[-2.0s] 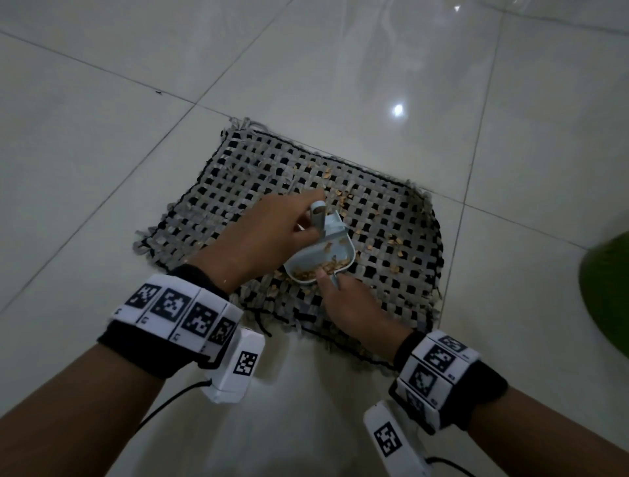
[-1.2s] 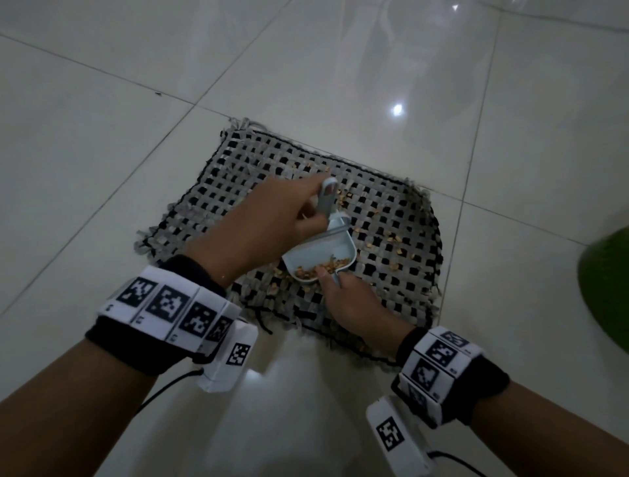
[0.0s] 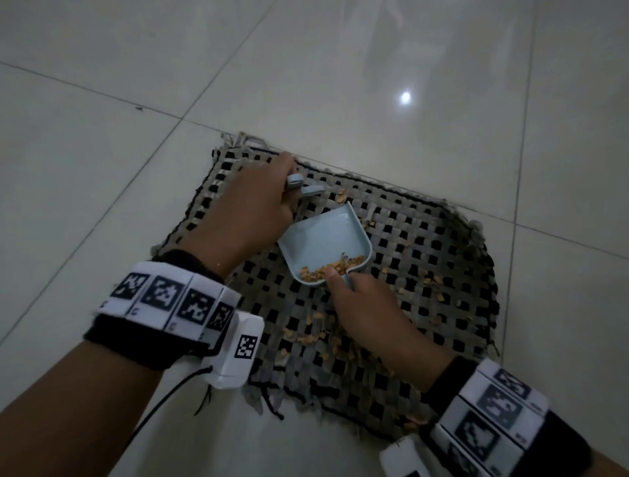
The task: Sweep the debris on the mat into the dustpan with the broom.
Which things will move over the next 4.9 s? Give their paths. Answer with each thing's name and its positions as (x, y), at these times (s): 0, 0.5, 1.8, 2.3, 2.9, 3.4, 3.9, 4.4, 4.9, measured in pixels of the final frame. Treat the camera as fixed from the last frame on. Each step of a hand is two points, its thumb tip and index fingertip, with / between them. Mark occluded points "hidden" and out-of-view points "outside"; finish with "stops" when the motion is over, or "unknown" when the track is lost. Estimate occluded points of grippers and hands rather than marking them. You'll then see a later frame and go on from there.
small light blue dustpan: (326, 246) (325, 249) (336, 273) (340, 280) (343, 289) (347, 294) (350, 293) (357, 311) (359, 309)
small light blue hand brush: (301, 187) (308, 167) (324, 166) (317, 209) (329, 189) (333, 184) (339, 203) (344, 208) (351, 222)
left hand: (291, 189)/(286, 190) (300, 162)/(300, 161) (312, 169)/(315, 165) (311, 193)/(310, 197) (311, 187)/(316, 185) (315, 182)/(320, 181) (328, 189)/(327, 189) (330, 199)/(332, 200) (341, 196)/(350, 192)
right hand: (329, 266)/(348, 304) (331, 269)/(351, 310) (338, 294)/(356, 340) (341, 306)/(360, 353) (345, 315)/(363, 362) (349, 320)/(372, 367) (353, 319)/(369, 365) (357, 339)/(370, 391) (358, 339)/(369, 385)

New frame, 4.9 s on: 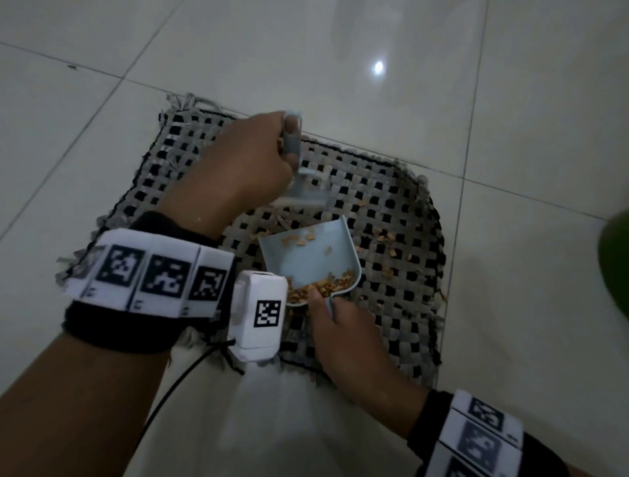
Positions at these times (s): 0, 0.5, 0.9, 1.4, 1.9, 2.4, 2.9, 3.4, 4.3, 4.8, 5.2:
small light blue dustpan: (312, 262) (312, 261) (312, 261) (311, 260) (314, 264) (331, 292) (334, 277) (339, 283) (334, 273) (373, 297) (346, 280)
small light blue hand brush: (300, 177) (317, 162) (324, 164) (310, 186) (295, 206) (297, 240) (282, 218) (295, 225) (386, 293) (366, 270) (394, 309)
left hand: (288, 150)/(296, 146) (302, 154)/(308, 151) (322, 153)/(323, 145) (319, 159)/(314, 148) (283, 196)/(283, 205) (300, 244)/(291, 251) (285, 227)/(282, 233) (300, 231)/(294, 240) (394, 299)/(396, 291) (371, 289)/(371, 287) (397, 332)/(405, 321)
right hand: (311, 289)/(322, 331) (312, 289)/(323, 336) (312, 288)/(326, 333) (312, 287)/(321, 332) (310, 289)/(326, 335) (329, 316)/(346, 362) (346, 297)/(357, 321) (357, 304)/(373, 329) (364, 313)/(378, 337) (366, 316)/(379, 344) (371, 323)/(367, 333)

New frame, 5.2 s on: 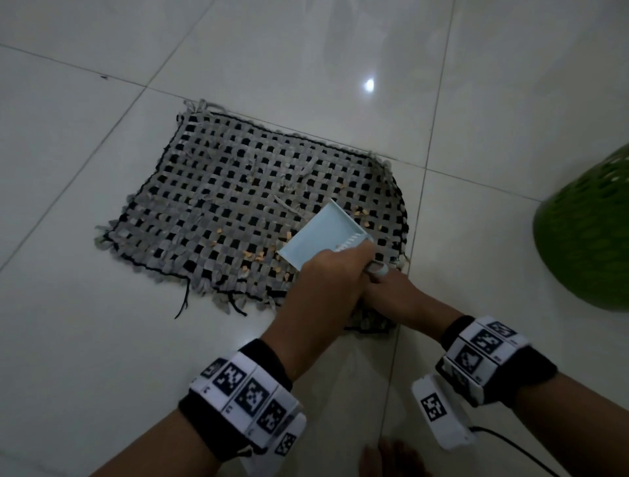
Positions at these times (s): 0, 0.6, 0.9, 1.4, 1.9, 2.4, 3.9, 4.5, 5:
small light blue dustpan: (326, 239) (340, 250) (343, 238) (323, 242) (287, 264) (284, 264) (303, 268) (295, 260) (264, 254)
small light blue hand brush: (360, 252) (325, 220) (321, 204) (300, 208) (221, 218) (220, 213) (251, 239) (196, 231) (188, 208)
left hand: (363, 270)/(368, 260) (324, 216)/(317, 221) (317, 192)/(311, 196) (292, 198)/(283, 203) (225, 223)/(226, 227) (229, 214)/(229, 223) (253, 250)/(258, 247) (183, 220)/(184, 215) (197, 208)/(196, 214)
right hand: (344, 268)/(343, 282) (348, 264)/(340, 279) (358, 255)/(356, 277) (337, 259)/(326, 277) (306, 279)/(331, 304) (304, 279)/(316, 305) (323, 281)/(350, 304) (318, 273)/(319, 293) (284, 262)/(294, 284)

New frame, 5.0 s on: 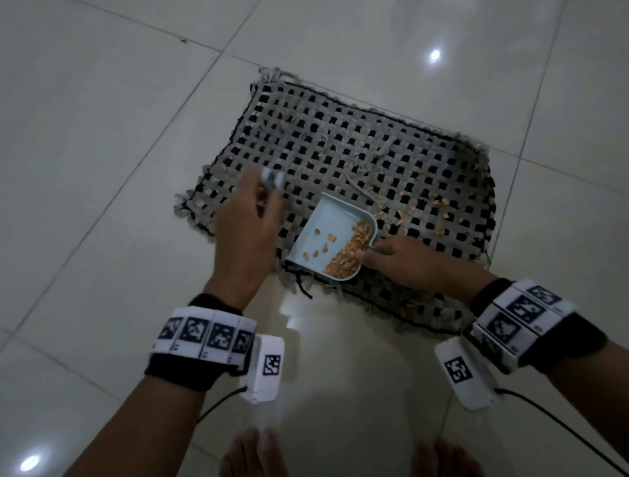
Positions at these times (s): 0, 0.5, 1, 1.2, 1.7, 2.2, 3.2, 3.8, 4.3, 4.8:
small light blue dustpan: (334, 237) (334, 238) (341, 240) (346, 241) (359, 247) (372, 253) (377, 272) (395, 254) (391, 262) (380, 276)
small light blue hand brush: (271, 183) (275, 186) (294, 201) (314, 210) (335, 214) (350, 220) (338, 215) (344, 213) (325, 233) (341, 232)
left hand: (280, 183)/(278, 190) (284, 187)/(283, 193) (296, 211)/(296, 219) (316, 219)/(316, 225) (338, 219)/(337, 223) (351, 229)/(354, 233) (340, 214)/(339, 218) (340, 233)/(348, 217) (322, 273)/(335, 262) (335, 249)/(350, 242)
right hand: (355, 248)/(361, 272) (353, 250)/(360, 270) (362, 254)/(372, 275) (360, 255)/(368, 279) (370, 261)/(390, 291) (386, 267)/(408, 295) (396, 293)/(395, 314) (415, 276)/(407, 298) (408, 286)/(399, 298) (397, 300)/(400, 330)

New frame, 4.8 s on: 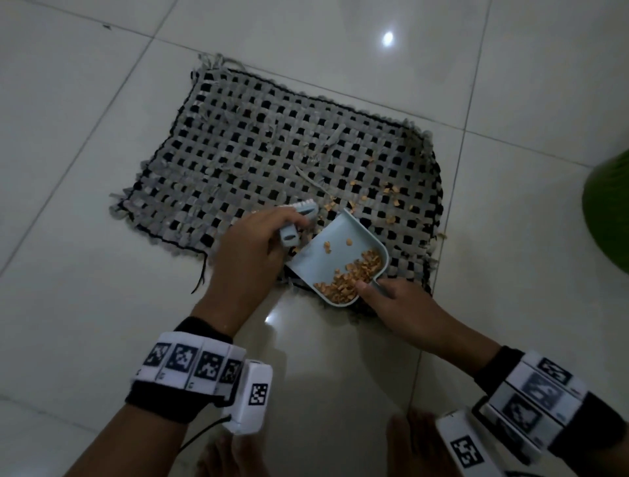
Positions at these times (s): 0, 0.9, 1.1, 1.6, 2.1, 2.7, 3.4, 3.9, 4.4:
small light blue dustpan: (340, 259) (349, 239) (341, 255) (344, 261) (344, 277) (347, 272) (359, 270) (355, 268) (327, 260)
small light blue hand brush: (294, 218) (297, 197) (307, 204) (324, 232) (289, 194) (296, 219) (317, 223) (304, 229) (288, 224)
left hand: (289, 236)/(304, 227) (297, 204)/(294, 197) (305, 211)/(303, 204) (326, 237)/(319, 238) (292, 196)/(283, 200) (297, 230)/(294, 233) (324, 231)/(319, 240) (314, 237)/(314, 235) (288, 234)/(283, 230)
right hand: (357, 279)/(364, 309) (368, 262)/(372, 284) (356, 279)/(357, 304) (351, 282)/(363, 317) (361, 298)/(381, 333) (364, 291)/(382, 320) (372, 287)/(383, 307) (369, 286)/(378, 308) (343, 269)/(355, 297)

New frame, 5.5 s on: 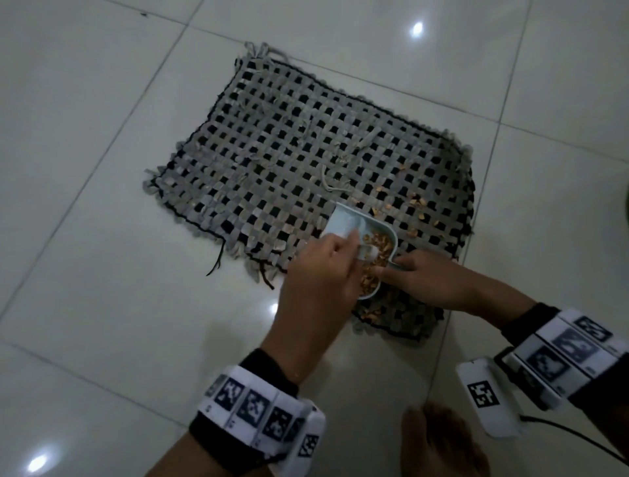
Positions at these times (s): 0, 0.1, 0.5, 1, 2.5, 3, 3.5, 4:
small light blue dustpan: (359, 242) (358, 239) (355, 239) (358, 253) (365, 258) (373, 256) (372, 246) (381, 244)
small light blue hand brush: (356, 246) (369, 246) (374, 249) (306, 229) (299, 222) (365, 254) (400, 257) (412, 266)
left hand: (362, 253)/(355, 233) (371, 257)/(364, 231) (377, 259)/(373, 232) (317, 240)/(310, 214) (304, 228)/(303, 212) (371, 265)/(368, 238) (401, 268)/(396, 243) (406, 287)/(409, 252)
right hand: (372, 264)/(389, 293) (371, 263)/(398, 291) (366, 263)/(377, 284) (380, 265)/(388, 286) (386, 269)/(387, 282) (389, 270)/(400, 295) (389, 274)/(415, 302) (408, 279)/(412, 311)

